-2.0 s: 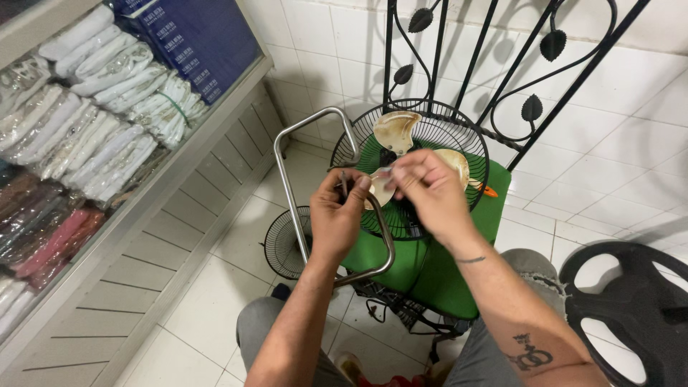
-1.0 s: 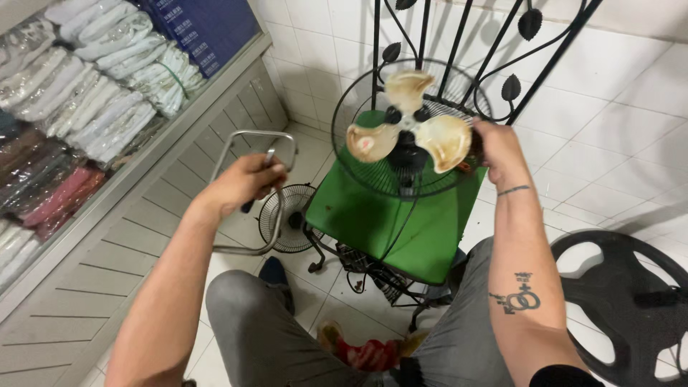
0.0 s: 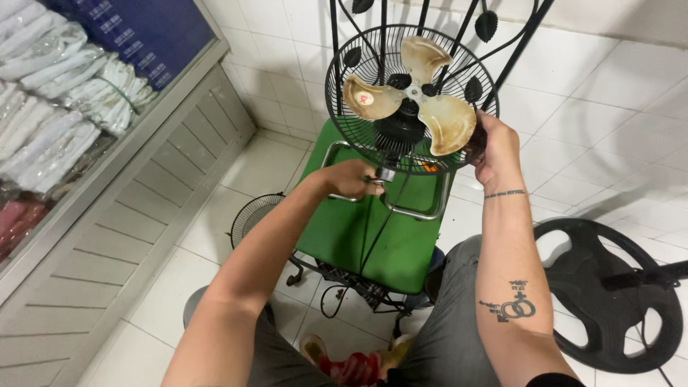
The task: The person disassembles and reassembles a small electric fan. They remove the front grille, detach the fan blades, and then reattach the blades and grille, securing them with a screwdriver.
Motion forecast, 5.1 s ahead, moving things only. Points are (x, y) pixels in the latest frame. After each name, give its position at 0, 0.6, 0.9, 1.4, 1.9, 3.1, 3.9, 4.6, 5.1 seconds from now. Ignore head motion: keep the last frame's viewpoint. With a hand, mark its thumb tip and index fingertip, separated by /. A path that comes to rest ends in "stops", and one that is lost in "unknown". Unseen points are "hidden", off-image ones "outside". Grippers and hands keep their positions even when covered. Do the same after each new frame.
black fan head with metal blades and rear grille: (411, 99) (408, 92) (397, 103) (392, 106) (385, 116) (386, 129) (397, 112) (392, 98) (408, 74)
chrome tube fan stand: (385, 181) (380, 181) (379, 173) (379, 173) (379, 173) (379, 173) (365, 160) (361, 164) (362, 152)
black-handled screwdriver: (371, 181) (360, 174) (311, 181) (310, 186) (311, 192) (342, 196) (326, 145) (303, 175) (307, 126)
left hand: (381, 192)/(373, 190) (367, 181)/(362, 176) (326, 169)/(331, 174) (312, 171)/(317, 165) (322, 167)/(327, 173) (355, 175)/(360, 176) (340, 149)/(334, 143) (321, 159)/(319, 154) (316, 122)/(313, 127)
right hand: (482, 113)/(470, 117) (489, 107)/(474, 108) (489, 110)/(472, 110) (498, 121)/(481, 116) (508, 134)/(490, 133) (500, 163)/(493, 155) (505, 131)/(496, 132) (497, 83)/(485, 86) (503, 74)/(490, 71)

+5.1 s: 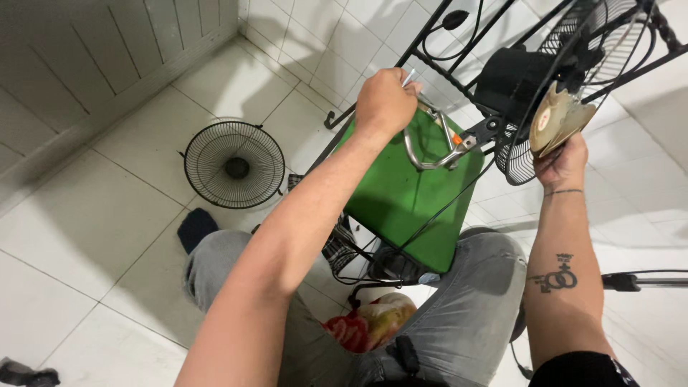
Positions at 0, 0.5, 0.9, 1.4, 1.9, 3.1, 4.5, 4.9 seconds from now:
black fan head with metal blades and rear grille: (548, 86) (557, 83) (552, 92) (552, 95) (510, 118) (436, 114) (417, 104) (434, 112)
chrome tube fan stand: (428, 135) (431, 134) (431, 140) (428, 142) (397, 148) (429, 180) (447, 176) (465, 177)
black-handled screwdriver: (402, 86) (393, 89) (392, 101) (386, 104) (373, 115) (377, 119) (367, 116) (370, 117)
left hand: (418, 87)/(405, 89) (409, 88)/(401, 96) (409, 99)/(400, 107) (404, 102)/(397, 110) (390, 121)/(382, 119) (401, 111)/(394, 111) (390, 99)/(386, 98) (392, 104)/(388, 102)
right hand: (568, 120)/(556, 111) (571, 124)/(560, 115) (576, 126)/(564, 118) (582, 121)/(576, 124) (561, 138)/(556, 135) (471, 148)/(460, 147) (419, 168)/(419, 155) (414, 170)/(429, 161)

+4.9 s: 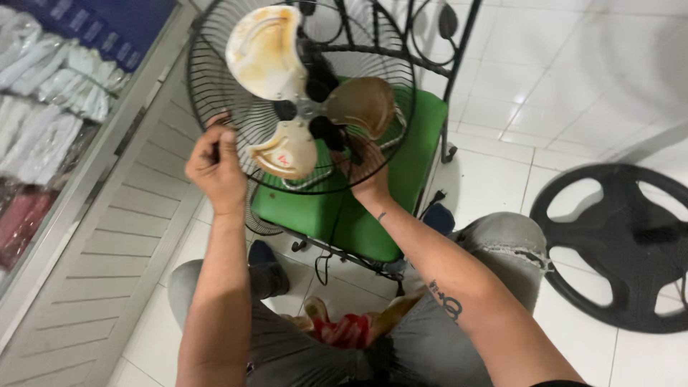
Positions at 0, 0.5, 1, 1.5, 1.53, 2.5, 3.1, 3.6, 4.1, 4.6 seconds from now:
black fan head with metal blades and rear grille: (303, 101) (343, 90) (349, 79) (356, 75) (357, 75) (330, 88) (326, 88) (326, 90) (321, 90) (312, 92)
chrome tube fan stand: (335, 156) (329, 161) (324, 157) (333, 151) (334, 151) (345, 146) stops
black-handled screwdriver: (214, 154) (212, 178) (306, 190) (324, 180) (326, 179) hidden hidden hidden hidden hidden
left hand: (230, 131)/(230, 130) (191, 144)/(204, 143) (303, 152)/(307, 154) (321, 139)/(322, 136) (324, 140)/(324, 136) (303, 137)/(310, 122) (308, 139)/(317, 128) (307, 138)/(316, 126) (302, 146)/(310, 134) (298, 137)/(310, 126)
right hand: (339, 155)/(349, 140) (353, 154)/(361, 138) (356, 147)/(361, 132) (358, 146)/(358, 132) (359, 145)/(359, 132) (359, 154)/(364, 126) (350, 153)/(353, 132) (345, 154)/(352, 136) (352, 151)/(351, 133) (343, 158)/(348, 138)

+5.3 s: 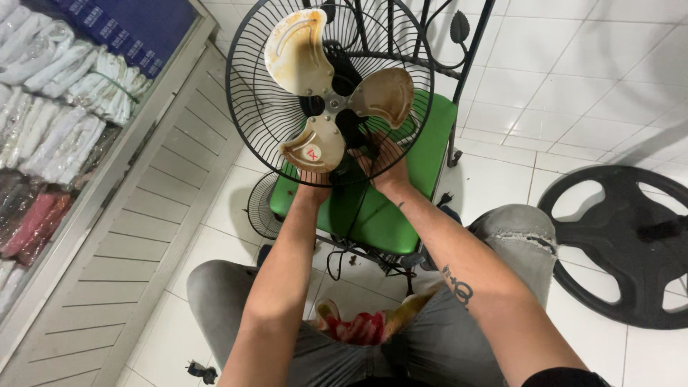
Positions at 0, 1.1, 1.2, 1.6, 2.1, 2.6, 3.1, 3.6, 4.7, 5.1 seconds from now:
black fan head with metal blades and rear grille: (332, 97) (336, 99) (335, 98) (336, 100) (334, 99) (333, 99) (333, 98) (333, 99) (351, 93) (368, 85)
chrome tube fan stand: (357, 142) (358, 145) (358, 144) (359, 146) (358, 144) (356, 145) (356, 143) (358, 145) (345, 147) (334, 154)
left hand: (319, 150)/(326, 138) (318, 148)/(325, 135) (318, 149)/(324, 135) (323, 149)/(326, 136) (317, 145)/(325, 136) (314, 147)/(321, 133) (317, 147)/(321, 134) (314, 154)/(321, 141) (274, 123)/(277, 116) (305, 136)/(301, 133)
right hand: (354, 158)/(361, 138) (359, 158)/(362, 137) (360, 158)/(362, 137) (364, 156)/(365, 135) (361, 157)/(364, 136) (357, 158)/(364, 139) (361, 155)/(363, 137) (371, 143)/(365, 132) (452, 115)/(441, 108) (444, 93)/(440, 81)

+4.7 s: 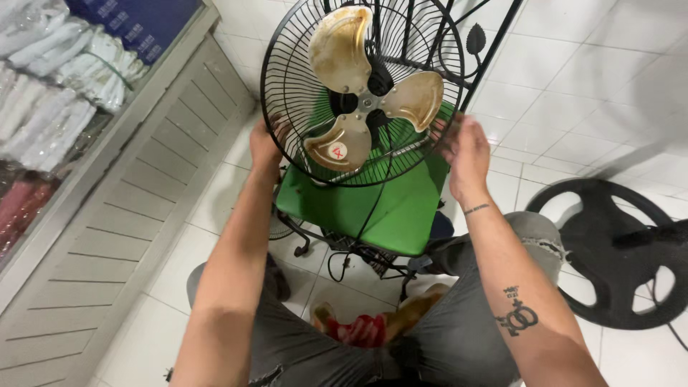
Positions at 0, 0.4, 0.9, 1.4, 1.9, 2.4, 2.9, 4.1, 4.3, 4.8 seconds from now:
black fan head with metal blades and rear grille: (363, 97) (379, 91) (387, 102) (389, 104) (384, 105) (376, 94) (373, 70) (381, 68) (385, 67) (360, 85)
chrome tube fan stand: (349, 151) (338, 157) (343, 183) (339, 194) (336, 189) (350, 176) (364, 166) (350, 164) (355, 160) (360, 167)
black-handled screwdriver: hidden hidden (314, 186) (286, 167) (308, 147) (313, 149) hidden (322, 154) (343, 157) hidden
left hand: (277, 122)/(280, 115) (309, 138)/(304, 134) (313, 188)/(302, 179) (319, 149)/(309, 114) (334, 128)/(338, 83) (341, 129)/(332, 87) (369, 122)/(322, 107) (342, 135)/(345, 120) (353, 118)/(357, 115) (335, 115)/(344, 109)
right hand: (461, 124)/(450, 117) (456, 102)/(452, 91) (446, 72)/(439, 64) (449, 80)/(446, 70) (374, 199)/(388, 191) (382, 162)/(392, 149) (384, 143)/(383, 133) (382, 129)/(387, 127) stops

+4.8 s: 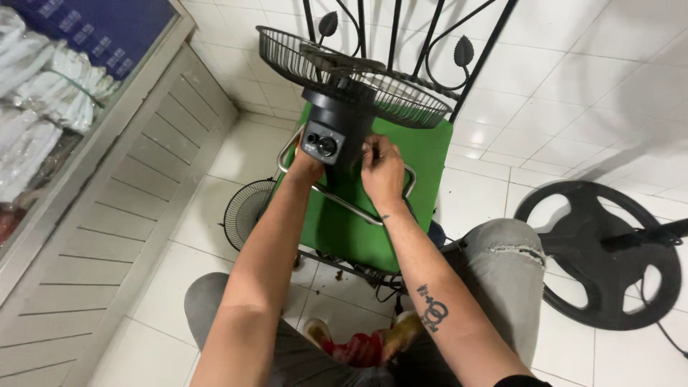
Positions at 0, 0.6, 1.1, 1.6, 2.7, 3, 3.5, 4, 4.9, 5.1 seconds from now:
black fan head with metal blades and rear grille: (344, 97) (336, 99) (350, 93) (343, 96) (315, 106) (312, 110) (309, 108) (310, 112) (327, 112) (334, 111)
black-handled screwdriver: hidden hidden (337, 171) (336, 177) (323, 174) hidden hidden hidden hidden (325, 180)
left hand: (320, 125)/(329, 120) (331, 134)/(336, 125) (328, 126)/(338, 125) (331, 136)/(330, 131) (314, 142)/(316, 135) (309, 141)/(311, 137) (310, 142)/(310, 137) (308, 138)/(314, 133) (310, 134)/(318, 132) (309, 128)/(322, 130)
right hand: (368, 145)/(369, 142) (367, 144)/(368, 141) (367, 141)/(364, 139) (369, 151)/(363, 137) (366, 144)/(363, 136) (364, 146)/(361, 141) (374, 136)/(376, 128) (378, 139)/(383, 121) (364, 144)/(365, 140) (369, 145)/(366, 140)

